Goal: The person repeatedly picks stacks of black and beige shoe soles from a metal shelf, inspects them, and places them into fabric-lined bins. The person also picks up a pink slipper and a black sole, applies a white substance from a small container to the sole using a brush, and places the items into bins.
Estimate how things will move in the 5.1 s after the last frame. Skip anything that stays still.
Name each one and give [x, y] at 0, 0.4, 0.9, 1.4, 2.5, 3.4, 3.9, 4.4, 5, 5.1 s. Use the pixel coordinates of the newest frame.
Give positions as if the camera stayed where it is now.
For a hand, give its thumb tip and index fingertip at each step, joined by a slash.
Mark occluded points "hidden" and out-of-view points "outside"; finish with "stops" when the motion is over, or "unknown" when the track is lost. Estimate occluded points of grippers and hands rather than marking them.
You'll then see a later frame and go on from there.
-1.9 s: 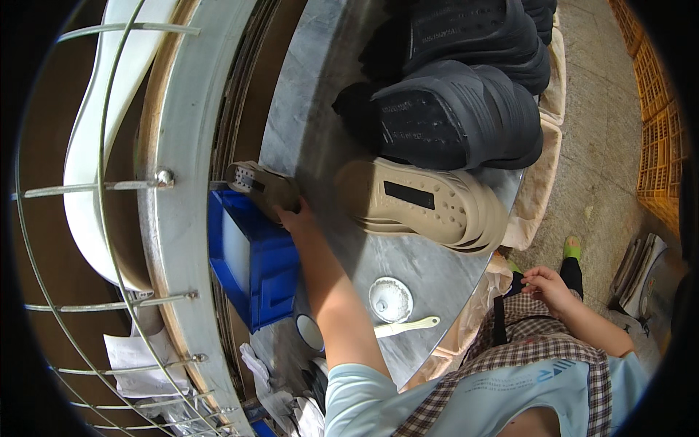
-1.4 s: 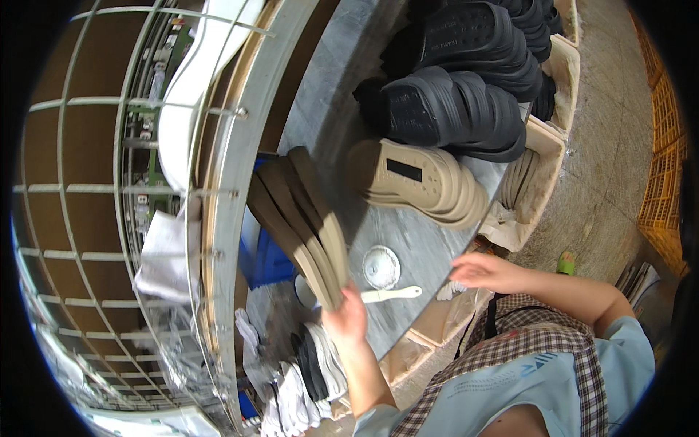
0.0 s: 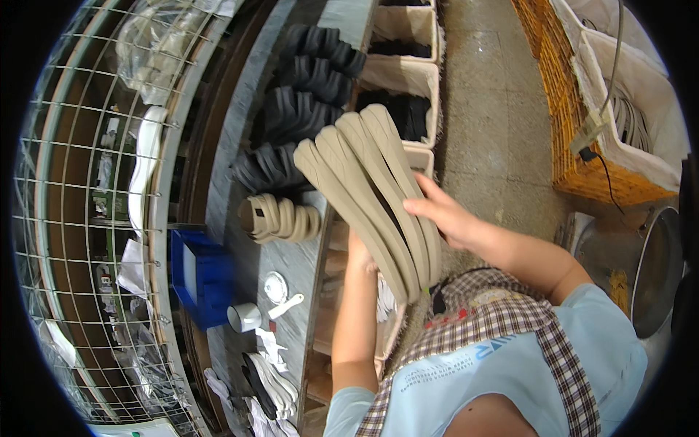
stack of beige shoe soles: [374, 200] [384, 198] [386, 185] [413, 226] [321, 248] [289, 274] hidden hidden hidden hidden
left hand: [381, 206]/[387, 193] [375, 201]/[373, 186] [368, 210]/[360, 191] [376, 242]/[394, 225] [285, 276]/[292, 267] [443, 265]/[434, 257] [463, 188]/[458, 183] [444, 78]/[438, 80] [440, 25]/[435, 31] [442, 9]/[438, 14]
right hand: [407, 202]/[402, 175] [408, 191]/[406, 177] [414, 216]/[410, 167] [435, 218]/[420, 207] [350, 253]/[348, 261] [508, 226]/[505, 231] [484, 155]/[486, 156] [540, 98]/[543, 104] outside outside

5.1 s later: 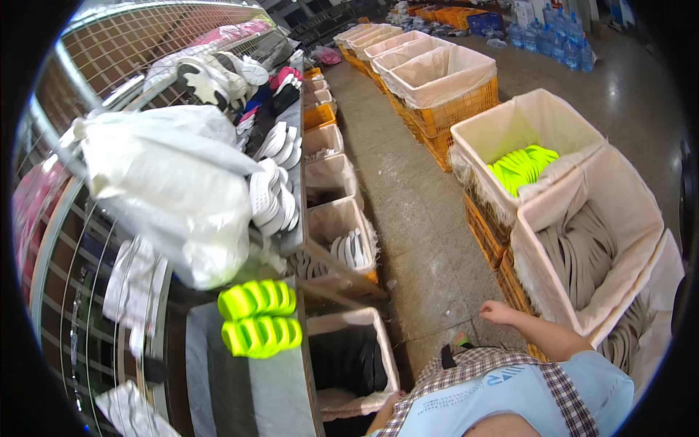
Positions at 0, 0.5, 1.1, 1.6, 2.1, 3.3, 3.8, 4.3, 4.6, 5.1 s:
black shoe sole: hidden hidden hidden [293, 67] [293, 67] [300, 57] [326, 52] [327, 46] [326, 49] [323, 59]
left hand: [411, 392]/[405, 396] [388, 250]/[385, 251] [358, 184]/[356, 189] [352, 111]/[352, 114] [331, 83]/[329, 83] [305, 54]/[301, 59] [328, 51]/[323, 54] [328, 46]/[325, 48] [325, 49]/[323, 51] [322, 61]/[321, 62]
right hand: [481, 318]/[481, 313] [455, 212]/[456, 213] [376, 120]/[376, 123] [375, 90]/[376, 91] [341, 76]/[340, 77] [297, 74]/[297, 78] [299, 77]/[300, 80] [301, 77]/[302, 80] [303, 74]/[303, 77] [297, 73]/[295, 74]

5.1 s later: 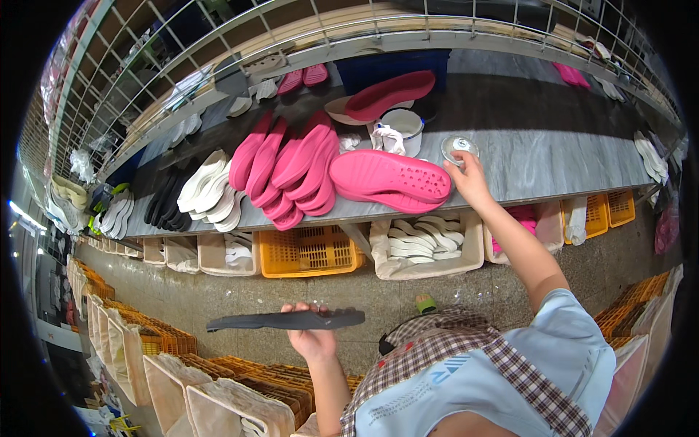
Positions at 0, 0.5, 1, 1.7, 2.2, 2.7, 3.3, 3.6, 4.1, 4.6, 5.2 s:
black shoe sole: [287, 320] [294, 314] [305, 300] [311, 274] [323, 257] [289, 276] [258, 306] [246, 325] [244, 328] [249, 321] [249, 330]
white brush: hidden hidden [411, 149] [404, 169] [413, 167] [403, 136] [370, 183] [306, 317] [306, 327] [312, 331] [318, 354]
white cloth rag: [387, 140] [386, 137] [390, 161] [365, 142] stops
left hand: [293, 313]/[288, 307] [307, 314]/[293, 305] [323, 304]/[305, 292] [328, 288]/[311, 277] [342, 273]/[324, 257] [289, 277]/[293, 273] [257, 307]/[264, 295] [250, 327]/[247, 317] [248, 331]/[246, 324] [253, 323]/[253, 316] [249, 330]/[255, 324]
right hand: [443, 164]/[451, 155] [404, 144]/[396, 133] [414, 191]/[407, 186] [422, 174]/[418, 168] [431, 169]/[431, 164] [422, 127]/[420, 128] [401, 191]/[389, 181] [342, 322]/[325, 313] [340, 335]/[324, 325] [344, 335]/[329, 327] [348, 345]/[328, 341]

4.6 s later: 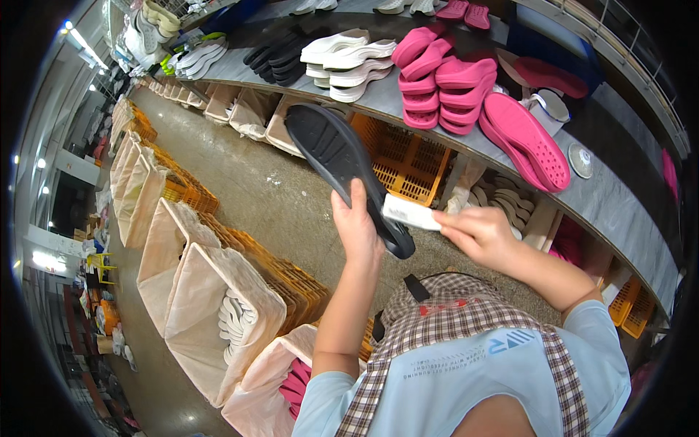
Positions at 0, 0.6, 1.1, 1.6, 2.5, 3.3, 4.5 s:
black shoe sole: [349, 177] [351, 183] [367, 178] [375, 167] [466, 151] [526, 139] [244, 277]
pair of stacked pink soles: [525, 142] [525, 142] [525, 142] [525, 142] [525, 142] [501, 119] [256, 251]
white brush: [419, 216] [425, 240] [483, 141] [576, 171] [566, 153] [566, 153] hidden
left hand: [354, 180]/[353, 175] [353, 182]/[359, 181] [377, 184]/[383, 171] [382, 172]/[388, 155] [478, 172]/[458, 146] [529, 143]/[492, 137] [241, 277]/[247, 256]
right hand: [447, 237]/[438, 221] [457, 245]/[446, 229] [500, 167]/[496, 151] [580, 178]/[577, 171] [512, 209]/[504, 193] [552, 177]/[546, 154] [312, 212]/[308, 222]

